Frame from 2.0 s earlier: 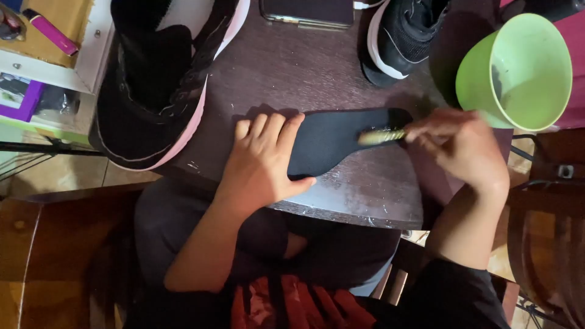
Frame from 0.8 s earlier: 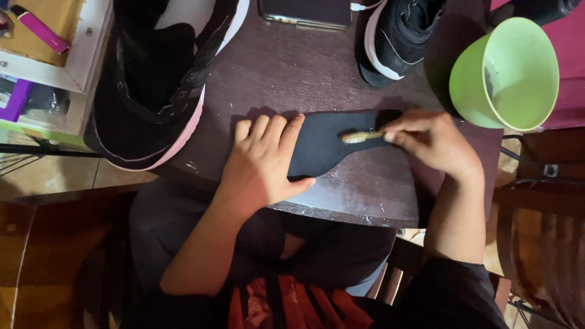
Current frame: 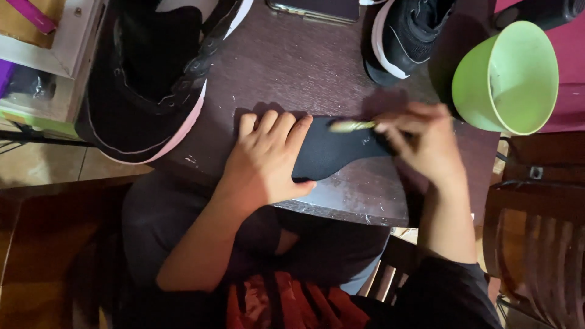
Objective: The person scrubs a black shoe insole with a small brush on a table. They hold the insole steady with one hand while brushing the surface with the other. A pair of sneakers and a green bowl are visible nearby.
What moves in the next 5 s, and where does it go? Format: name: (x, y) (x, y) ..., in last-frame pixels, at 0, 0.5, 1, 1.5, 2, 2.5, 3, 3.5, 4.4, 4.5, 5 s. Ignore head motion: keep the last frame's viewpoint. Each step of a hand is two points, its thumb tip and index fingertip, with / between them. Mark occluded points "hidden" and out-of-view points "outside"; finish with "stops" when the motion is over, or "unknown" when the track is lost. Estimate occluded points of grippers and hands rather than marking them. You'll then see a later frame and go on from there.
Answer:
black shoe insole: (327, 144) (331, 146) (336, 145) (330, 148) (330, 151) (331, 158) (342, 157) (353, 160) (351, 182) stops
small yellow toothbrush: (386, 123) (397, 122) (389, 130) (387, 144) (378, 153) (368, 166) (386, 161) (372, 175) (412, 151) (395, 164) (394, 167)
left hand: (311, 182)/(307, 120) (311, 189)/(311, 121) (329, 190)/(303, 128) (330, 188)/(301, 132) (322, 191)/(297, 151) (321, 203)/(301, 162) (328, 209)/(307, 170) (331, 190)/(331, 169) (328, 190)/(329, 179) (328, 192)/(329, 181) (336, 181)/(343, 171)
right hand: (380, 127)/(377, 125) (393, 128)/(390, 122) (390, 136)/(387, 128) (391, 149)/(390, 144) (373, 158)/(377, 152) (356, 168)/(364, 166) (374, 162)/(384, 168) (363, 177)/(367, 174) (408, 153)/(412, 149) (391, 172)/(393, 167) (387, 172)/(390, 165)

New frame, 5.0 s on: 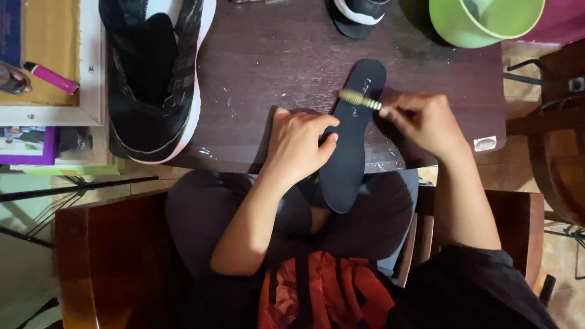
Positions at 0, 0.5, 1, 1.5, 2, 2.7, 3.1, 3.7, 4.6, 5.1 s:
black shoe insole: (349, 136) (348, 136) (343, 142) (335, 140) (335, 144) (324, 144) (309, 148) (303, 143) (309, 137) (312, 131)
small yellow toothbrush: (388, 110) (397, 79) (417, 89) (418, 81) (402, 63) (397, 61) (376, 91) (385, 58) (372, 85) (381, 69)
left hand: (334, 135)/(337, 125) (334, 135)/(337, 124) (329, 136)/(336, 127) (318, 138)/(331, 122) (315, 138)/(328, 123) (305, 134)/(322, 123) (297, 140)/(316, 128) (286, 134)/(306, 121) (292, 131)/(309, 117) (294, 127)/(309, 112)
right hand: (384, 116)/(385, 110) (391, 81)/(392, 68) (415, 92)/(416, 83) (410, 80)/(412, 81) (383, 65)/(396, 66) (383, 69)/(394, 64) (362, 107)/(370, 97) (371, 63)/(379, 62) (355, 100)/(364, 90) (363, 79)/(367, 70)

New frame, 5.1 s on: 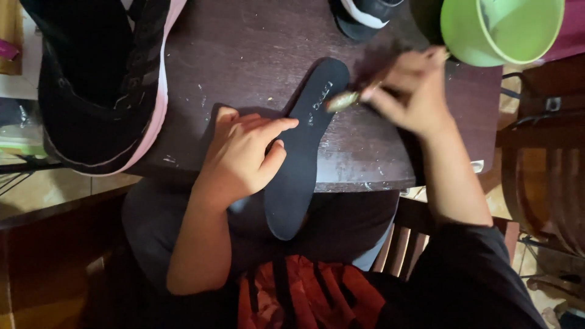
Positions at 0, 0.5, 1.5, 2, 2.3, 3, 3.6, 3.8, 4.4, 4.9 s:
black shoe insole: (298, 149) (299, 149) (300, 148) (299, 149) (299, 150) (302, 147) (301, 146) (303, 140) (309, 138) (312, 135)
small yellow toothbrush: (382, 85) (385, 74) (377, 84) (369, 99) (369, 97) (360, 104) (345, 119) (360, 94) (341, 122) (367, 85)
left hand: (278, 143)/(297, 126) (279, 144)/(296, 127) (280, 145)/(295, 125) (279, 144)/(297, 125) (278, 144)/(296, 126) (278, 146)/(298, 123) (280, 147)/(298, 123) (279, 141)/(299, 120) (296, 148)/(303, 117) (296, 146)/(303, 115)
right hand: (361, 94)/(366, 84) (366, 77)/(378, 77) (360, 92)/(366, 93) (351, 115)/(356, 108) (353, 112)/(355, 98) (337, 107)/(353, 106) (324, 126)/(336, 131) (342, 94)/(346, 103) (315, 135)/(341, 130) (340, 85)/(368, 91)

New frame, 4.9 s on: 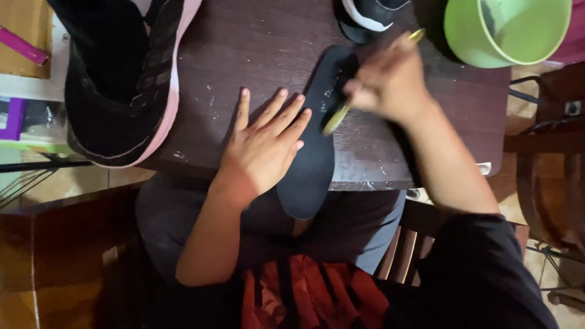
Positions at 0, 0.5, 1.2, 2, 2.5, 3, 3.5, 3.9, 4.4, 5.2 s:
black shoe insole: (315, 133) (320, 129) (317, 129) (315, 130) (319, 129) (319, 129) (319, 129) (321, 126) (330, 122) (341, 121)
small yellow toothbrush: (370, 84) (365, 81) (337, 138) (344, 123) (351, 104) (356, 95) (354, 91) (343, 120) (368, 90) (367, 84)
left hand: (300, 143)/(308, 113) (302, 143)/(311, 113) (302, 142)/(311, 114) (301, 142)/(310, 113) (302, 143)/(310, 114) (303, 143)/(311, 113) (303, 143)/(310, 112) (302, 130)/(302, 124) (308, 187)/(307, 120) (314, 184)/(298, 102)
right hand: (343, 84)/(371, 89) (348, 77)/(366, 81) (318, 157)/(332, 151) (322, 135)/(342, 137) (330, 114)/(351, 118) (335, 100)/(355, 104) (329, 94)/(352, 102) (323, 126)/(339, 137) (347, 88)/(363, 98) (345, 78)/(359, 86)

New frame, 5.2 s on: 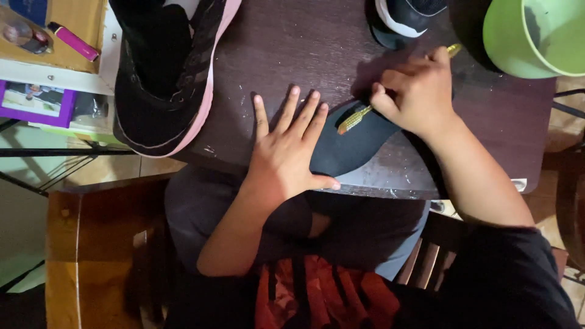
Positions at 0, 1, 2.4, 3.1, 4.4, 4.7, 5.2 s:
small yellow toothbrush: (397, 90) (370, 119) (381, 105) (428, 69) (421, 76) (431, 73) (417, 87)
left hand: (335, 187)/(326, 105) (334, 189)/(328, 116) (337, 178)/(323, 120) (336, 176)/(324, 121) (343, 182)/(321, 129) (344, 183)/(322, 128) (357, 193)/(325, 121)
right hand: (375, 83)/(388, 92) (337, 121)/(362, 126) (348, 106)/(366, 109) (406, 57)/(422, 67) (399, 67)/(411, 78) (404, 66)/(419, 75) (394, 80)/(409, 86)

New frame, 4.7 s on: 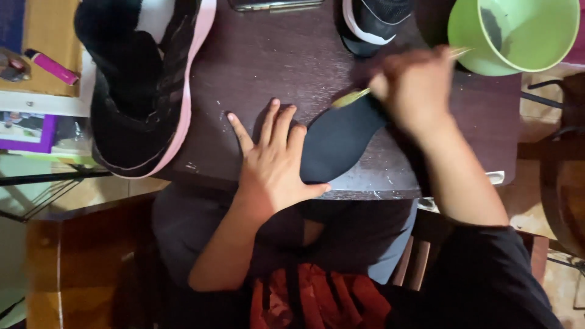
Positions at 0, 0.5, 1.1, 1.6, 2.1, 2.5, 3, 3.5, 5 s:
black shoe insole: (349, 125) (349, 128) (350, 126) (350, 133) (343, 149) (341, 145) stops
small yellow toothbrush: (400, 78) (389, 91) (374, 96) (366, 110) (361, 120) (382, 85) (357, 112) (380, 91) (376, 90)
left hand: (327, 190)/(300, 138) (339, 198)/(302, 131) (336, 171)/(320, 158) (332, 151)/(319, 124) (317, 165)/(318, 149) (310, 166)/(317, 146) (310, 165)/(309, 118) (310, 166)/(309, 116) (335, 177)/(309, 114)
right hand: (374, 72)/(390, 80) (367, 86)/(382, 91) (347, 98)/(365, 103) (340, 117)/(360, 118) (338, 129)/(357, 127) (357, 79)/(370, 86) (335, 119)/(349, 118) (350, 93)/(364, 94) (356, 83)/(376, 98)

